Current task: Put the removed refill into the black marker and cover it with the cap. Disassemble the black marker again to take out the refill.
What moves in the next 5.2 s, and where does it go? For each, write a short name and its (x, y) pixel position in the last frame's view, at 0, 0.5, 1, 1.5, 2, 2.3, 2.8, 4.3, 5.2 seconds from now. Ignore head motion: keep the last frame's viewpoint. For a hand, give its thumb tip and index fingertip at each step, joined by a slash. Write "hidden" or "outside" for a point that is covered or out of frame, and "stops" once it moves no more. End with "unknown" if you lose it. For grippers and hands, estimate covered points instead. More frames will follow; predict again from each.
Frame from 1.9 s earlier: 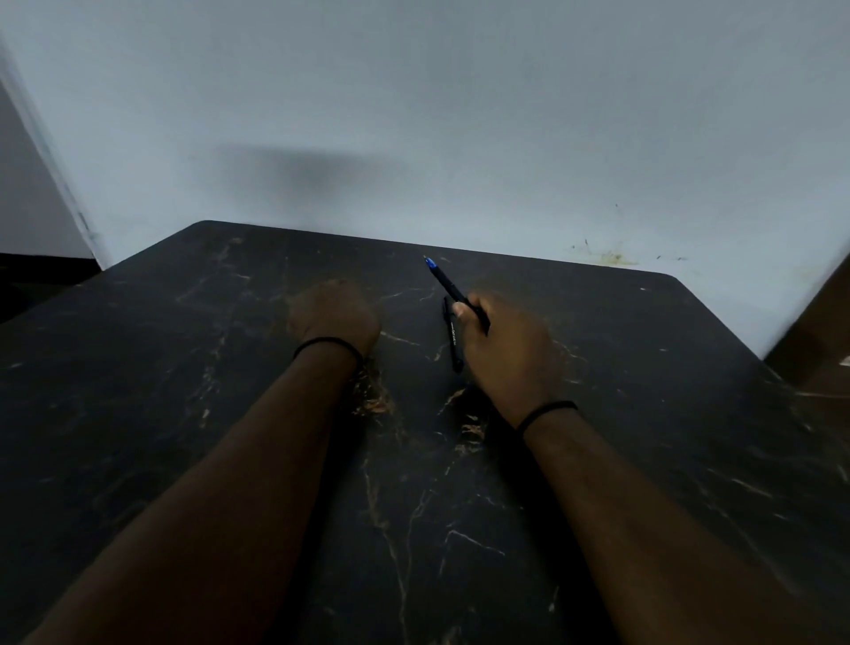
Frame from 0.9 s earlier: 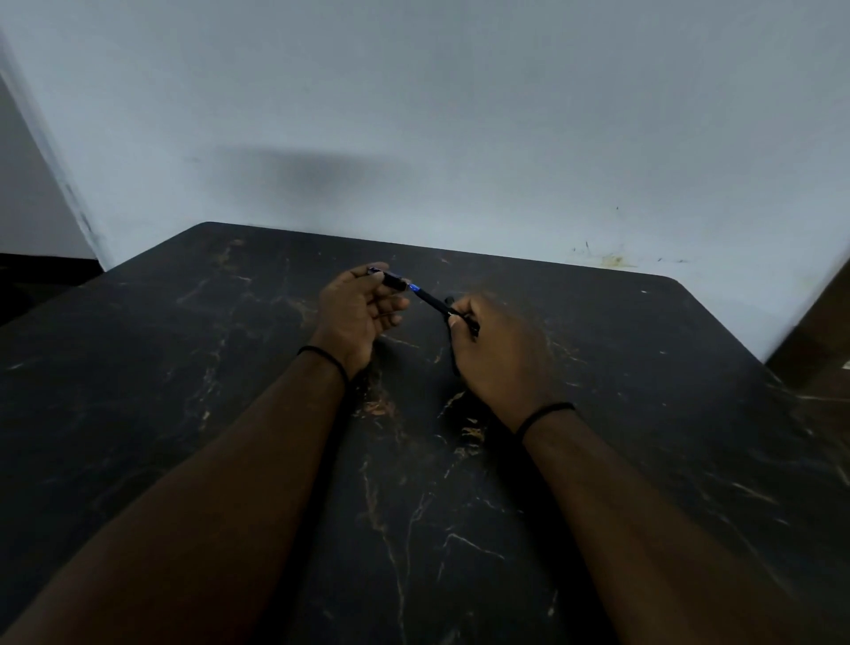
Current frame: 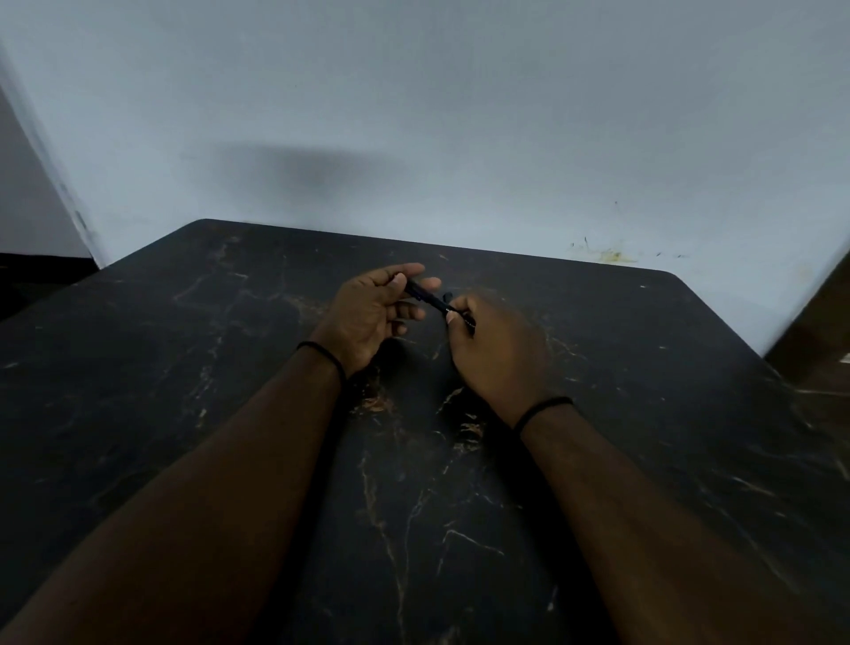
black marker: (438, 303) (435, 303) (435, 301) (505, 274) (466, 305) (428, 317) (397, 305) (400, 313) (406, 342)
black marker cap: (417, 290) (421, 292) (426, 292) (482, 251) (453, 289) (435, 309) (423, 300) (416, 303) hidden
black marker: (450, 346) (450, 346) (450, 346) (454, 318) (385, 290) (372, 283) (359, 279) (368, 283) (410, 264)
black marker cap: (448, 298) (449, 300) (449, 302) (450, 304) (368, 270) (358, 265) (347, 262) (358, 266) (415, 226)
left hand: (402, 282)/(421, 273) (406, 284)/(425, 277) (413, 281)/(430, 276) (467, 315)/(441, 329) (384, 279)/(386, 308) (378, 277)/(380, 303) (378, 275)/(377, 301) (381, 279)/(380, 303) (418, 267)/(412, 296)
right hand: (454, 310)/(449, 317) (454, 309)/(451, 315) (458, 309)/(454, 312) (510, 287)/(509, 285) (466, 303)/(479, 321) (446, 321)/(455, 326) (418, 309)/(441, 310) (409, 316)/(437, 318) (480, 271)/(470, 280)

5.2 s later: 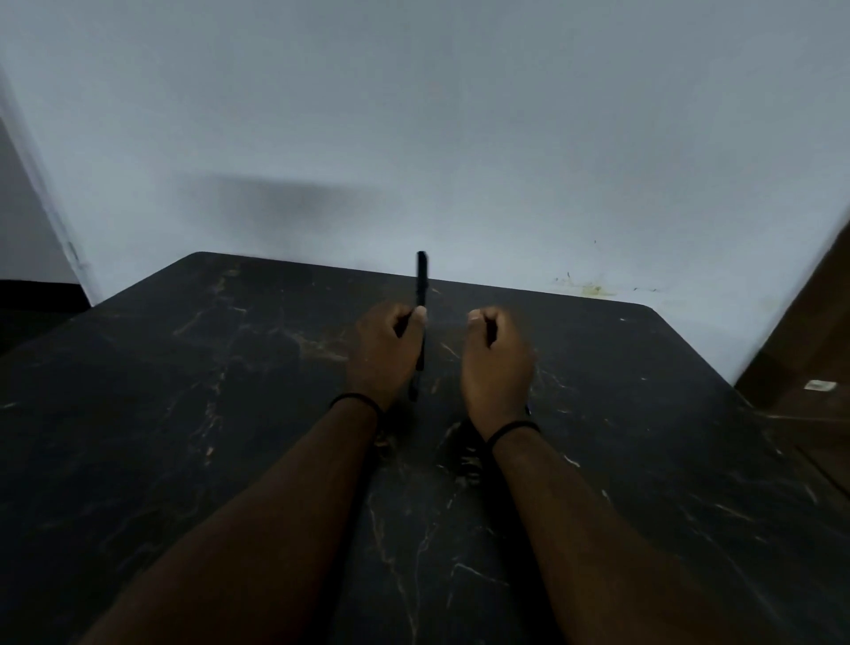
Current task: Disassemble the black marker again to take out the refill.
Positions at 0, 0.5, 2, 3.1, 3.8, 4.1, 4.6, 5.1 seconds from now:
black marker: (421, 311) (509, 315) (468, 358) (459, 359) stops
black marker cap: (422, 274) (513, 283) (370, 353) hidden (345, 359) stops
black grip section with blue tip: hidden hidden (449, 341) (441, 316) (441, 314) (439, 314) stops
left hand: (418, 306)/(413, 333) (465, 314)/(457, 338) (351, 319)/(336, 332) (441, 317)/(465, 314) (439, 311)/(453, 320) (442, 311)/(464, 314) (432, 313)/(448, 318) (432, 314)/(448, 319)
right hand: (477, 310)/(468, 318) (500, 306)/(496, 313) (450, 341)/(474, 378) (457, 340)/(439, 361) (453, 334)/(455, 363) (453, 337)/(434, 354) stops

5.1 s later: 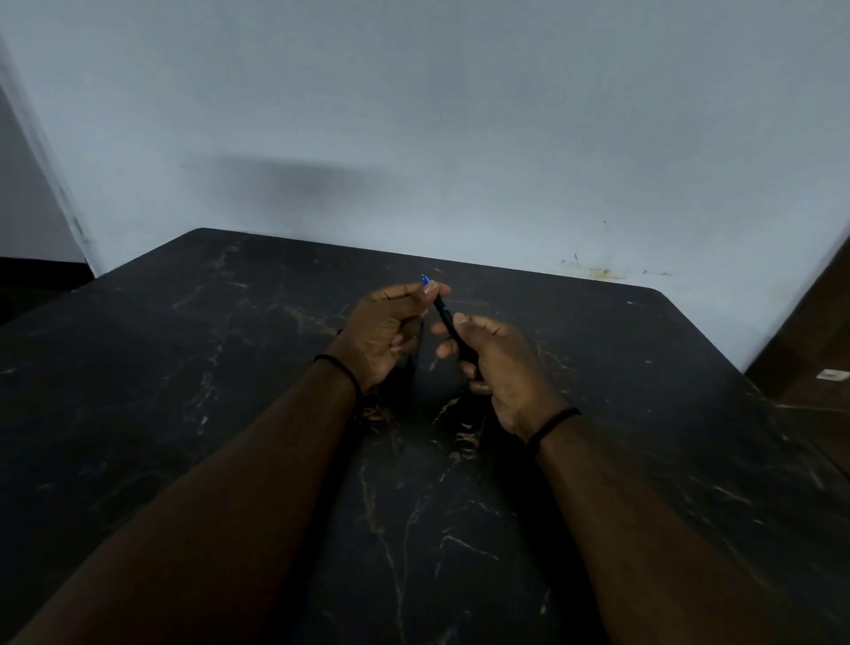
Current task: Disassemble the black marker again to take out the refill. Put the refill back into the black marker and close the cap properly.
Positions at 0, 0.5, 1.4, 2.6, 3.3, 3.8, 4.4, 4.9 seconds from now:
black marker: (460, 340) (460, 342) (458, 340) (458, 344) (464, 345) (473, 342) (484, 333) (481, 322)
black grip section with blue tip: (433, 293) (435, 294) (436, 297) (433, 297) hidden hidden (381, 357) (381, 357)
blue ink refill: hidden hidden hidden hidden (435, 326) (447, 323) (467, 309) (506, 292)
left hand: (431, 290)/(447, 294) (434, 290)/(449, 295) (436, 295)/(450, 301) (435, 293)/(448, 299) (377, 261)/(379, 293) (378, 315)/(357, 324) (402, 274)/(383, 315) (492, 332)/(480, 341)
right hand: (458, 314)/(436, 329) (457, 314)/(435, 331) (444, 324)/(443, 321) (447, 327)/(443, 325) (441, 331)/(444, 342) (449, 327)/(451, 341) (463, 310)/(459, 324) (501, 288)/(505, 290)

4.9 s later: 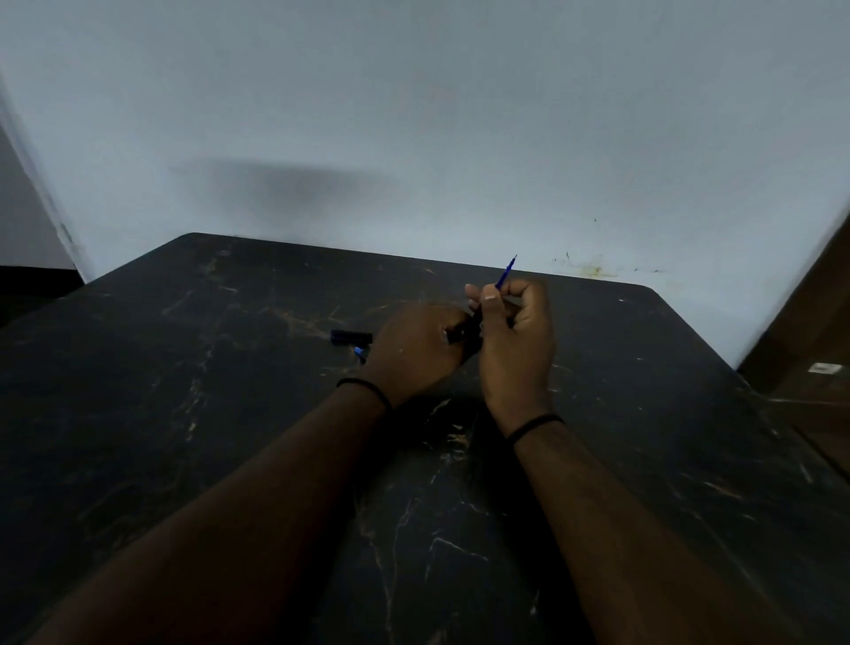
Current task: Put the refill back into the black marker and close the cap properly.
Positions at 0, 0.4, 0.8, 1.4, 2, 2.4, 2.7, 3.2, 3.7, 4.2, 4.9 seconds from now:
black marker: (470, 323) (434, 307) stops
blue ink refill: (491, 293) (540, 276) (547, 295) (517, 320) (527, 352) (512, 354) (507, 345) (507, 345) (507, 345) (507, 345) hidden
blue ink refill: hidden (485, 357) (485, 357) (485, 357) (485, 357) (485, 357) (485, 357) (485, 357) (485, 357) (485, 357) (463, 355)
left hand: (481, 333)/(470, 342) (446, 310)/(424, 330) (451, 312)/(431, 332) (445, 311)/(427, 329) (447, 311)/(430, 331) (447, 311)/(430, 328) (446, 311)/(427, 329) (446, 311)/(431, 328) (444, 310)/(430, 323) (445, 312)/(427, 332) (447, 312)/(428, 331)
right hand: (489, 289)/(493, 290) (555, 270)/(551, 272) (551, 282)/(550, 293) (520, 312)/(517, 312) (531, 354)/(541, 371) (519, 342)/(529, 367) (510, 347)/(515, 366) (510, 351)/(513, 353) (517, 352)/(514, 348) (516, 334)/(517, 342) (475, 350)/(490, 348)

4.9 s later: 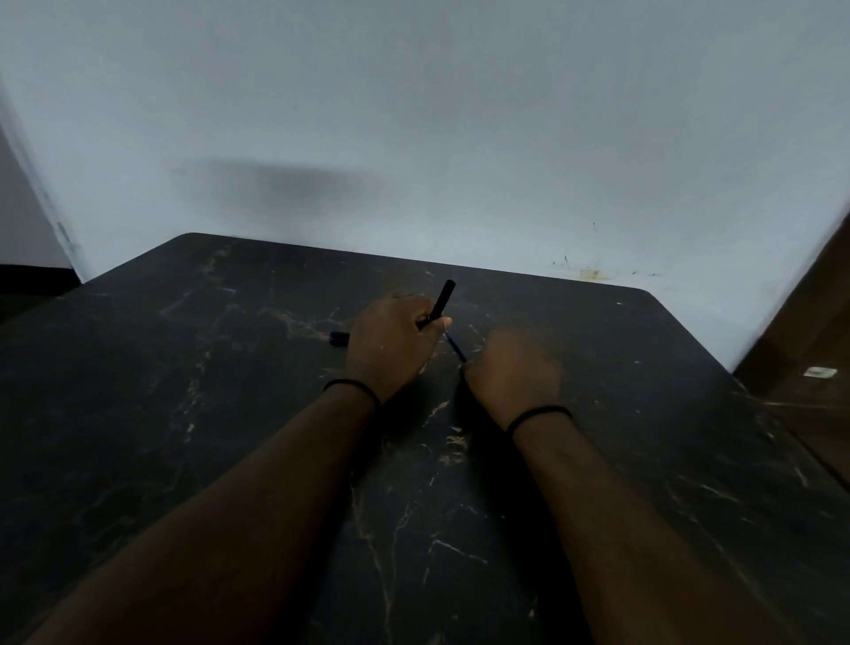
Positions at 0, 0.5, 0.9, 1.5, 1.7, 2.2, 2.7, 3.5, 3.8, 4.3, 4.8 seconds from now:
black marker: (436, 310) (430, 307) (433, 312) (448, 310) (461, 310) (470, 322) (466, 323) (465, 327) (464, 331) stops
black grip section with blue tip: hidden hidden hidden hidden hidden (370, 365) (375, 364) (383, 283) (396, 292) (415, 306) (422, 309)
blue ink refill: (462, 358) (516, 273) (514, 287) (468, 288) (475, 285) (478, 281) (473, 281) (431, 307) (431, 311) hidden hidden
left hand: (447, 314)/(428, 333) (439, 310)/(430, 308) (441, 311)/(439, 303) (453, 314)/(448, 326) (464, 318)/(452, 327) (373, 307)/(350, 332) (390, 355)/(360, 367) (371, 271)/(391, 283) (381, 277)/(401, 291) (406, 288)/(423, 307) (413, 296)/(434, 308)
right hand: (475, 352)/(489, 351) (486, 294)/(498, 293) (489, 293)/(492, 289) (461, 300)/(469, 289) (466, 299)/(468, 304) (468, 302)/(472, 311) (465, 303)/(469, 311) (451, 320)/(449, 315) (445, 320)/(444, 316) (440, 326)/(444, 327) (443, 327)/(444, 325)

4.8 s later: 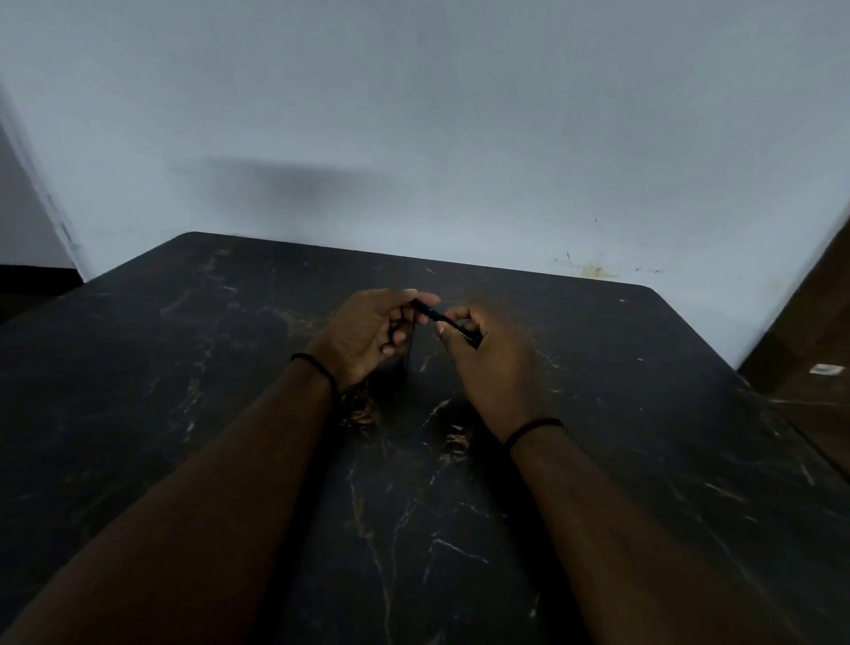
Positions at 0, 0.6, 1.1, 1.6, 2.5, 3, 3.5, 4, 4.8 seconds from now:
black grip section with blue tip: (422, 307) (423, 301) (426, 301) (422, 294) (421, 294) (421, 294) (415, 294) (414, 287) (426, 291)
left hand: (413, 293)/(434, 306) (420, 276)/(434, 293) (423, 278)/(429, 294) (427, 284)/(428, 303) (428, 284)/(422, 306) (423, 293)/(429, 298) (421, 290)/(432, 298) (412, 285)/(427, 289) (362, 325)/(335, 330)
right hand: (443, 324)/(445, 322) (445, 320)/(448, 317) (445, 318)/(448, 314) (446, 316)/(447, 314) (444, 316)/(446, 312) (445, 316)/(446, 313) (439, 314)/(439, 316) (435, 308)/(438, 312) (449, 311)/(449, 319)

